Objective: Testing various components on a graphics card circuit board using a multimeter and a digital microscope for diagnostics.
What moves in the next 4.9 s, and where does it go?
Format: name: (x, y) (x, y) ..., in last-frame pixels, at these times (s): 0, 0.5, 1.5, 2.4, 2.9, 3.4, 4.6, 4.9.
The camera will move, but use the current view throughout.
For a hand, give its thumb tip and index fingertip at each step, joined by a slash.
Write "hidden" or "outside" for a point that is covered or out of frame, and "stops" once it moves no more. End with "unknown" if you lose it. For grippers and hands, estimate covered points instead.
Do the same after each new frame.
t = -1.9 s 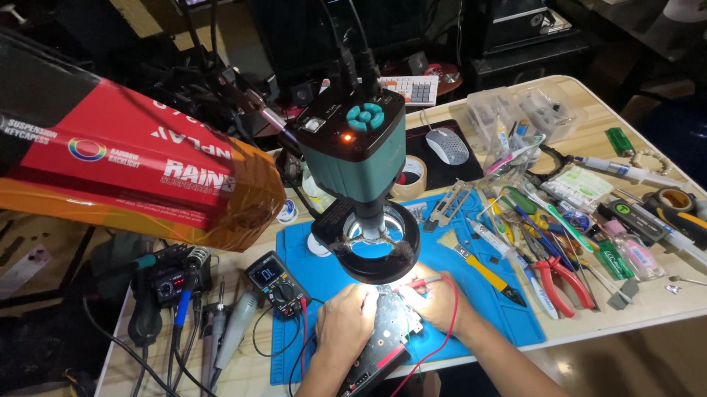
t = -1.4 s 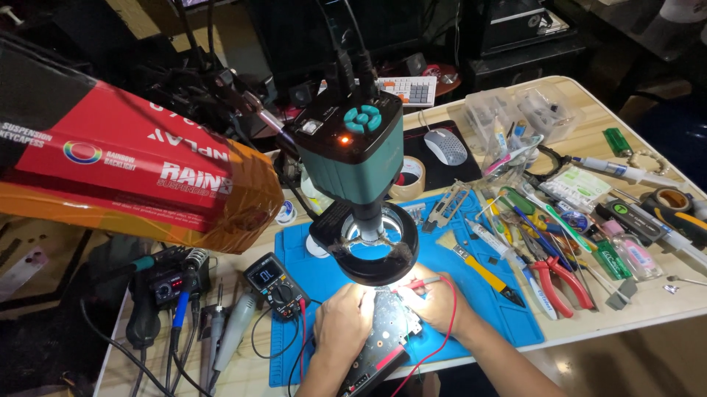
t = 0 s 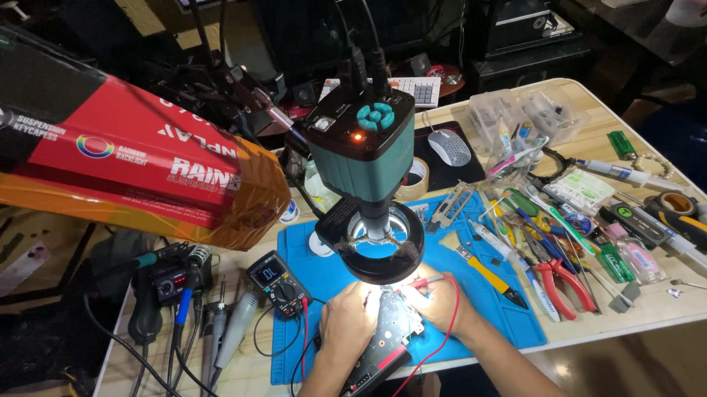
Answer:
black multimeter probe: hidden hidden hidden (347, 312) (340, 304) (348, 283) (351, 292) (350, 292)
left hand: (373, 294)/(364, 306) (373, 294)/(363, 306) (368, 295)/(359, 307) (353, 304)/(358, 306) (352, 295)/(354, 294) (335, 285)/(331, 263) (372, 280)/(377, 286) (374, 288)/(374, 295)
right hand: (395, 286)/(390, 277) (395, 288)/(390, 277) (399, 287)/(399, 288) (400, 286)/(395, 287) (401, 285)/(409, 282) (402, 290)/(407, 285) (391, 293)/(401, 296) (406, 297)/(411, 296)

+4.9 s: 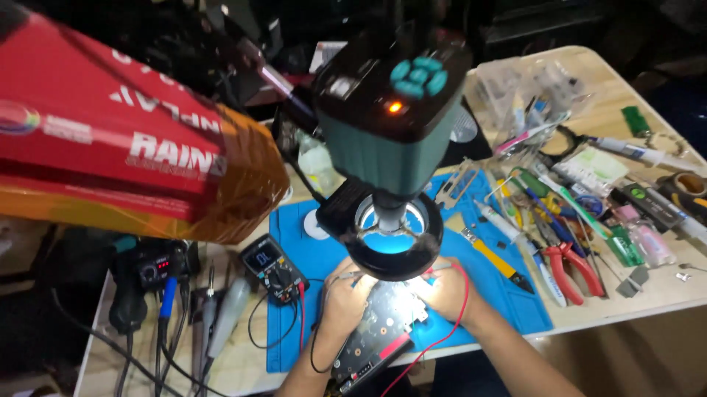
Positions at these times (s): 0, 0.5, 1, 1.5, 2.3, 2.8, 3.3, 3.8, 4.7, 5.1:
right hand: (407, 280)/(412, 279) (405, 275)/(396, 258) stops

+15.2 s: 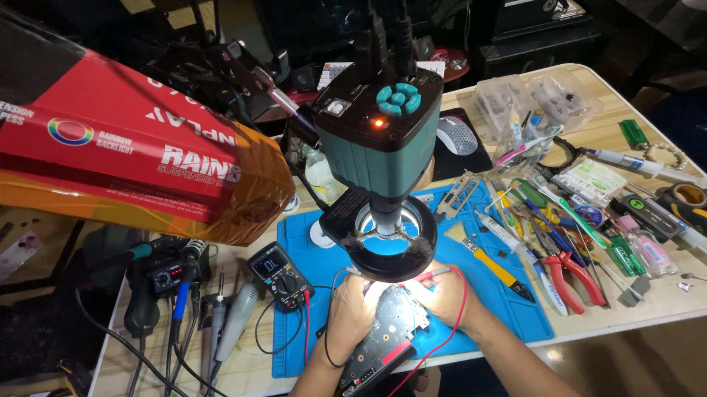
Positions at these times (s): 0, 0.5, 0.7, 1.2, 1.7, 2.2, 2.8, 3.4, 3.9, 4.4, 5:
left hand: (380, 285)/(372, 282) (382, 284)/(376, 279) (382, 284)/(375, 283) (383, 285)/(374, 290) (382, 283)/(373, 294) (382, 285)/(371, 297) (383, 285)/(379, 281) (378, 271)/(373, 274) (379, 276)/(370, 272) (369, 271)/(368, 272) (368, 272)/(367, 271)
right hand: (402, 282)/(395, 277) (401, 282)/(394, 272) (404, 285)/(397, 273) (408, 287)/(402, 277) (403, 279)/(398, 263) (403, 281)/(393, 268) (405, 286)/(401, 273) (408, 279)/(418, 278) (409, 275)/(414, 269) stops

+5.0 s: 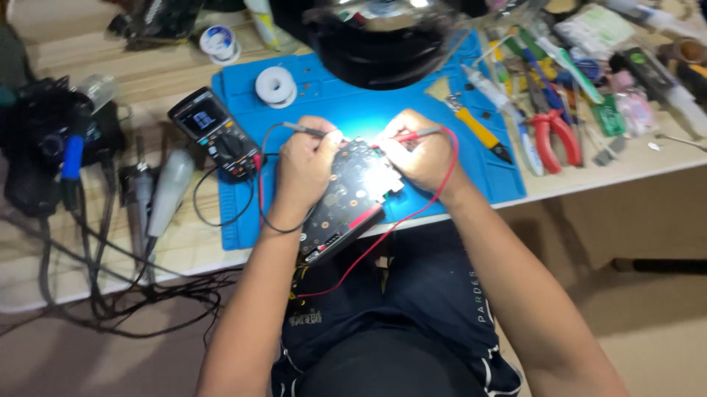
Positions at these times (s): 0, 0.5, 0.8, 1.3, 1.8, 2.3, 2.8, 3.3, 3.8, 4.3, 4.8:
red multimeter probe: (411, 137) (393, 143) (386, 155) (382, 156) (387, 160) (386, 159) (377, 153) (366, 140) (359, 133) (368, 143) (371, 142)
black multimeter probe: (310, 131) (311, 134) (351, 160) (350, 167) (355, 171) (356, 171) (344, 163) (332, 153) (324, 150) (341, 157) (345, 158)
black and red graphics card: (348, 200) (348, 200) (359, 209) (362, 205) (365, 210) (365, 204) (360, 202) (360, 200) (356, 197) (343, 212) (343, 207)
left hand: (334, 132)/(332, 132) (341, 131)/(337, 132) (366, 147)/(371, 137) (366, 150)/(375, 152) (377, 153)/(379, 147) (374, 152)/(375, 147) (363, 145)/(366, 140) (349, 139)/(355, 132) (344, 136)/(353, 130) (349, 145)/(355, 138) (350, 147)/(355, 142)
right hand: (382, 139)/(384, 132) (383, 151)/(379, 134) (375, 157)/(372, 150) (412, 131)/(403, 132) (492, 307)/(492, 311) (494, 284)/(486, 282) (482, 304)/(496, 274) (482, 306)/(480, 308) (513, 281)/(502, 288) (435, 245)/(433, 250) (378, 165)/(382, 110)

